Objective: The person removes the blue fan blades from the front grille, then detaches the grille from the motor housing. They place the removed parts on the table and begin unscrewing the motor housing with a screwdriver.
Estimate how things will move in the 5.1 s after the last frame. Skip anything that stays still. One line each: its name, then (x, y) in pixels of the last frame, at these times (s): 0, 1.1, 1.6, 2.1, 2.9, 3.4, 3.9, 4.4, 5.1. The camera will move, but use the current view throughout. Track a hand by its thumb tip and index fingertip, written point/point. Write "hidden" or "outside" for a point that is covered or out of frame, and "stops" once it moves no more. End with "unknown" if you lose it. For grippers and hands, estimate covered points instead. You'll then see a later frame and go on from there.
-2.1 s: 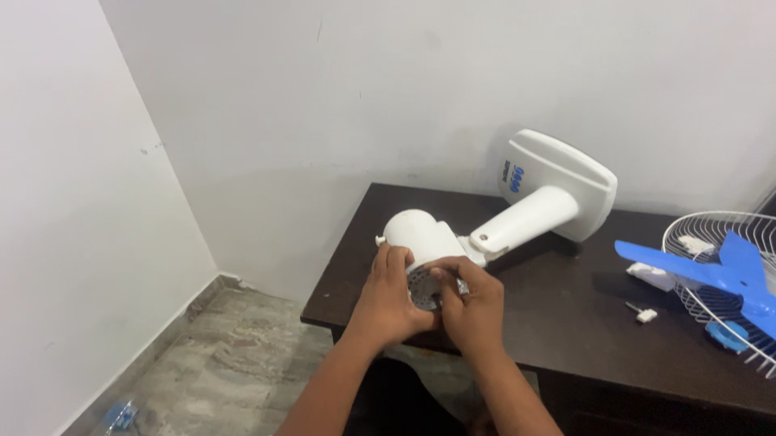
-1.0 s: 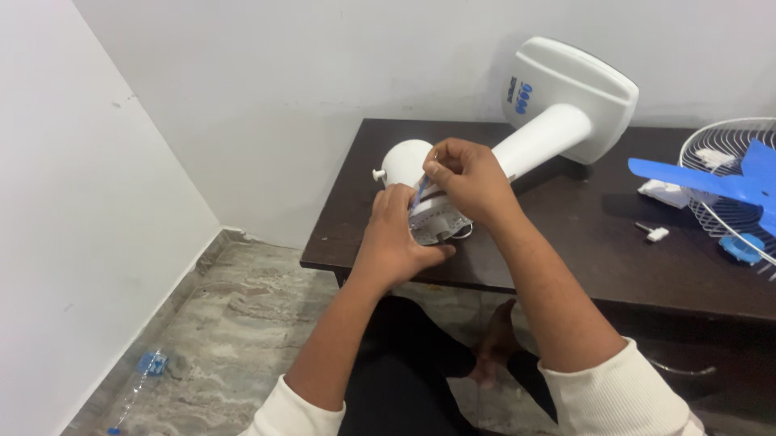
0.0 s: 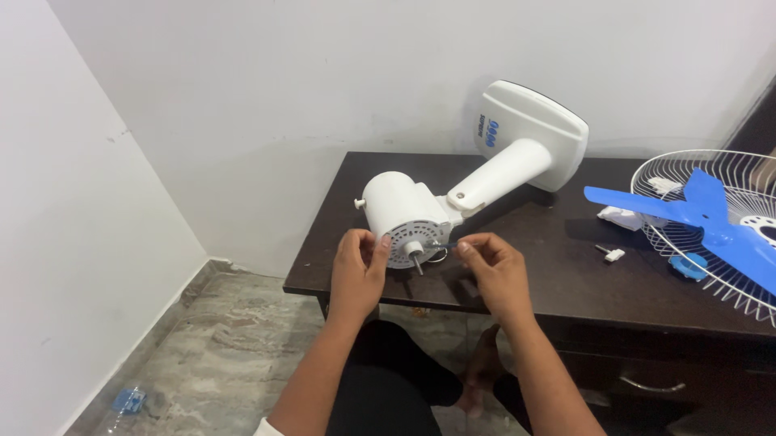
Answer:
white table fan body with motor housing and base: (469, 193) (477, 200) (477, 200) (477, 200) (477, 200) (477, 200) (477, 200) (477, 200) (496, 196)
small blue screwdriver: (453, 247) (433, 287) (417, 298) (430, 296) (424, 305) (399, 301) hidden hidden hidden
left hand: (389, 240)/(375, 244) (386, 250)/(375, 249) (382, 268)/(382, 258) (387, 273)/(397, 267) (394, 281)/(404, 273) (395, 282)/(404, 273) (402, 282)/(401, 277) (376, 214)/(382, 206) (453, 197)/(449, 197)
right hand: (461, 246)/(458, 245) (429, 285)/(431, 280) (428, 303)/(432, 299) (436, 305)/(439, 304) (423, 309)/(429, 296) (388, 311)/(391, 304) (397, 275)/(406, 270) (407, 279)/(402, 279) (421, 280)/(407, 278)

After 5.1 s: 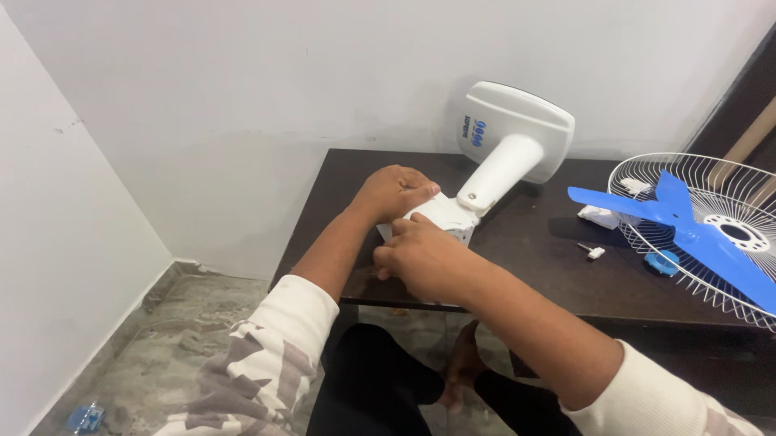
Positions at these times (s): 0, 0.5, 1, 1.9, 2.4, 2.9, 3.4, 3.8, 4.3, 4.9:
white table fan body with motor housing and base: (479, 193) (477, 196) (471, 185) (448, 167) (457, 179) (453, 171) stops
small blue screwdriver: hidden (405, 272) (464, 297) hidden hidden hidden hidden hidden hidden (462, 290)
left hand: (435, 193)/(430, 193) (432, 193)/(428, 191) (408, 190)/(412, 187) (373, 187)/(383, 181) (432, 161)/(386, 165) (428, 174)/(422, 175) (412, 187)/(412, 171) stops
right hand: (405, 277)/(391, 275) (398, 258)/(399, 256) (482, 261)/(477, 261) (425, 259)/(444, 237) (431, 273)/(448, 234) (424, 266)/(445, 225) (418, 264)/(444, 245) (413, 268)/(441, 255) (433, 262)/(443, 251) (472, 257)/(454, 241)

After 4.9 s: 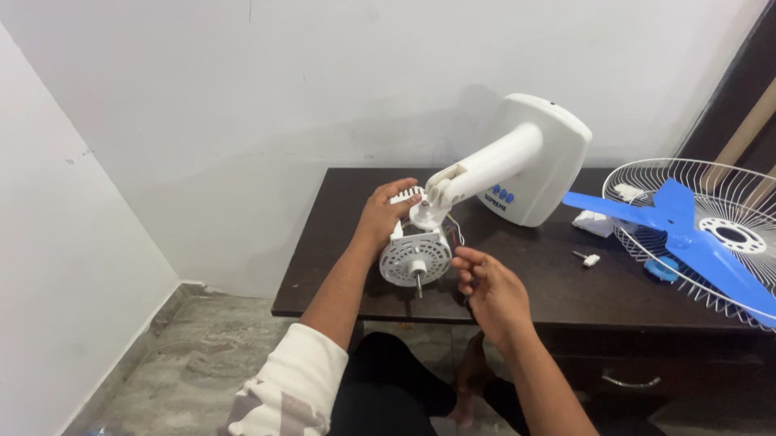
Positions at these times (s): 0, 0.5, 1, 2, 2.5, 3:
small blue screwdriver: (468, 303) (466, 273) (465, 236) (450, 228) (489, 234) (469, 283)
left hand: (417, 200)/(415, 185) (420, 208)/(411, 212) (446, 264)/(425, 225) (459, 252)/(420, 230) (460, 256)/(434, 237) (436, 247)/(434, 240)
right hand: (476, 269)/(458, 253) (470, 267)/(462, 250) (479, 243)/(479, 235) (457, 219)/(455, 213) (507, 227)/(506, 222) (474, 289)/(474, 281)

